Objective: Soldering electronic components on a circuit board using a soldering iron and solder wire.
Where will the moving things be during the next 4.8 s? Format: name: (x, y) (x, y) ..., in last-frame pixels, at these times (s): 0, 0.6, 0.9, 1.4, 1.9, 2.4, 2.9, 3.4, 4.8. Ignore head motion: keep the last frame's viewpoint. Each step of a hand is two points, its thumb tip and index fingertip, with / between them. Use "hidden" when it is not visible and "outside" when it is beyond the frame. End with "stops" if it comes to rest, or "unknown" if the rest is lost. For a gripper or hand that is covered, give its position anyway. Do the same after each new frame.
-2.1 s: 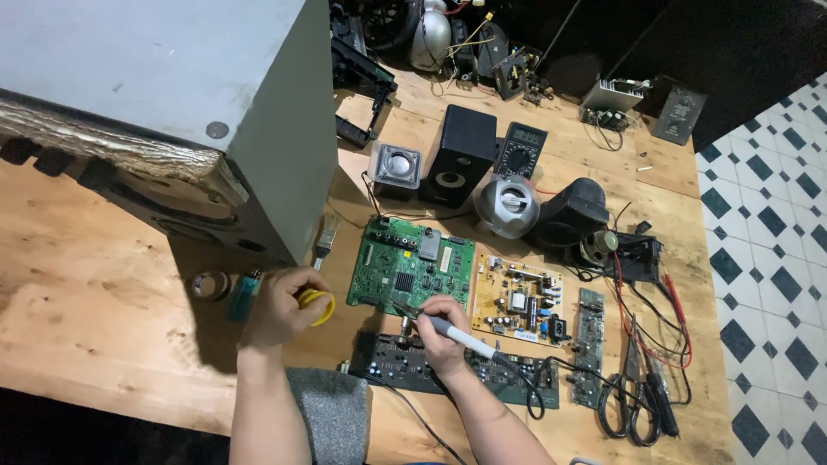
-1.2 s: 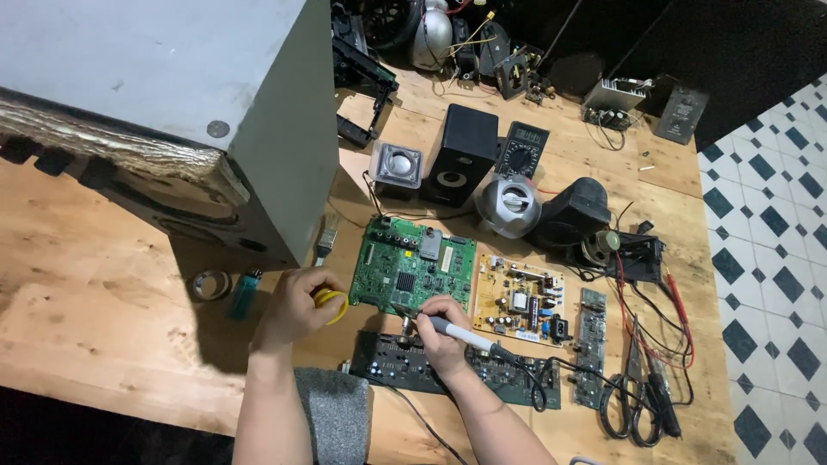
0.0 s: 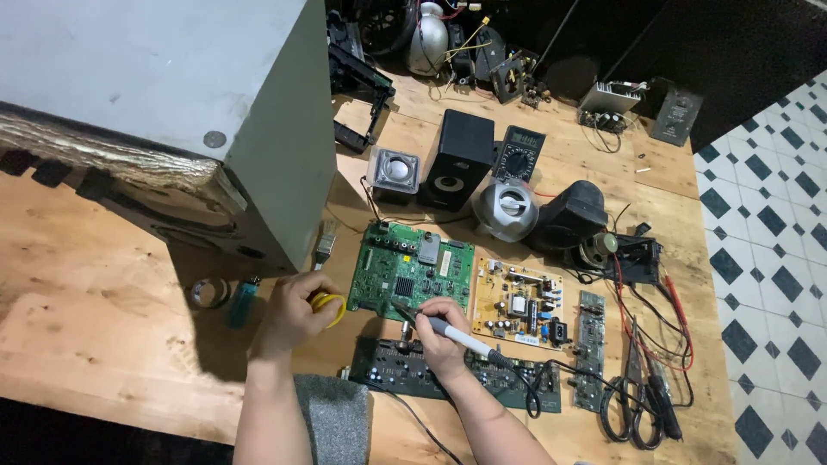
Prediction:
grey and white soldering iron: (452, 333) (456, 336) (453, 333) (471, 340) (465, 347) (462, 347) (460, 346) (462, 347) (470, 341)
yellow solder wire spool: (328, 309) (332, 310) (333, 310) (335, 313) (336, 314) (336, 314) (337, 314) (341, 313) (348, 316)
left hand: (338, 302)/(340, 300) (341, 301)/(337, 305) (345, 302)/(340, 304) (346, 305)/(342, 310) (348, 307)/(344, 310) (347, 307)/(343, 310) (348, 308)/(344, 310) (352, 306)/(350, 308) (357, 310)/(361, 306)
right hand: (421, 309)/(425, 315) (425, 315)/(427, 318) (423, 313)/(425, 316) (438, 320)/(441, 323) (425, 324)/(435, 326) (422, 325)/(429, 327) (421, 325)/(430, 327) (424, 323)/(432, 327) (431, 318)/(441, 326)

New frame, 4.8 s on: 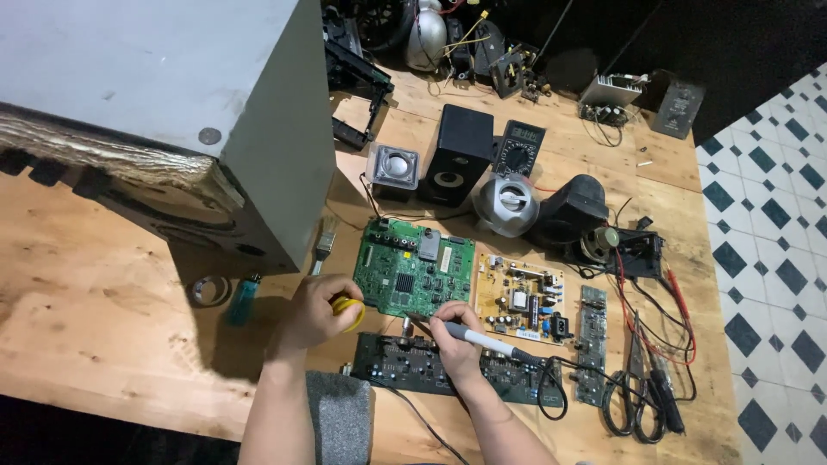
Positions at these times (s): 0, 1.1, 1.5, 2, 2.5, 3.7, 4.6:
left hand: (358, 306)/(362, 303) (363, 306)/(365, 304) (366, 309)/(370, 305) (362, 306)/(365, 300) (360, 302)/(364, 297) (375, 303)/(377, 299) (374, 305)/(378, 300)

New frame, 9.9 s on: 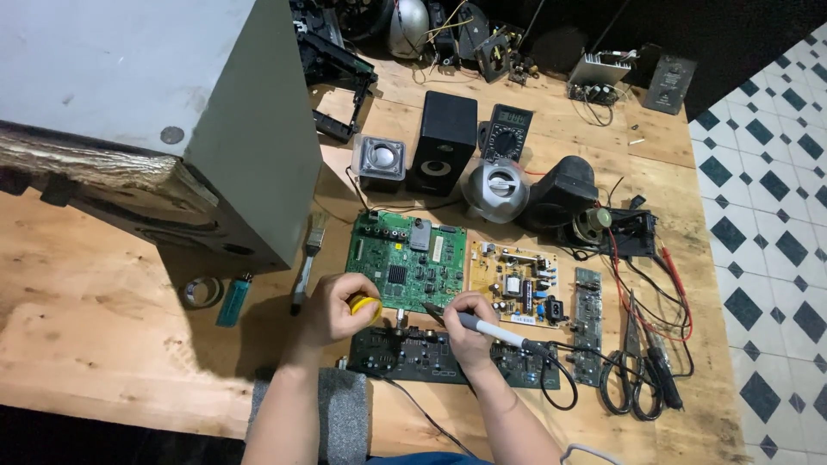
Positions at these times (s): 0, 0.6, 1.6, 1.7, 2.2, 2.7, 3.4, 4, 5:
yellow solder wire spool: (364, 307) (363, 308) (367, 310) (369, 311) (369, 310) (371, 315) (370, 315) (373, 315) (379, 317)
left hand: (376, 305)/(380, 299) (373, 307)/(379, 300) (377, 308)/(382, 302) (378, 307)/(383, 300) (379, 310)/(383, 303) (383, 315)/(388, 310) (382, 313)/(387, 310) (384, 314)/(390, 309) (391, 316)/(396, 312)

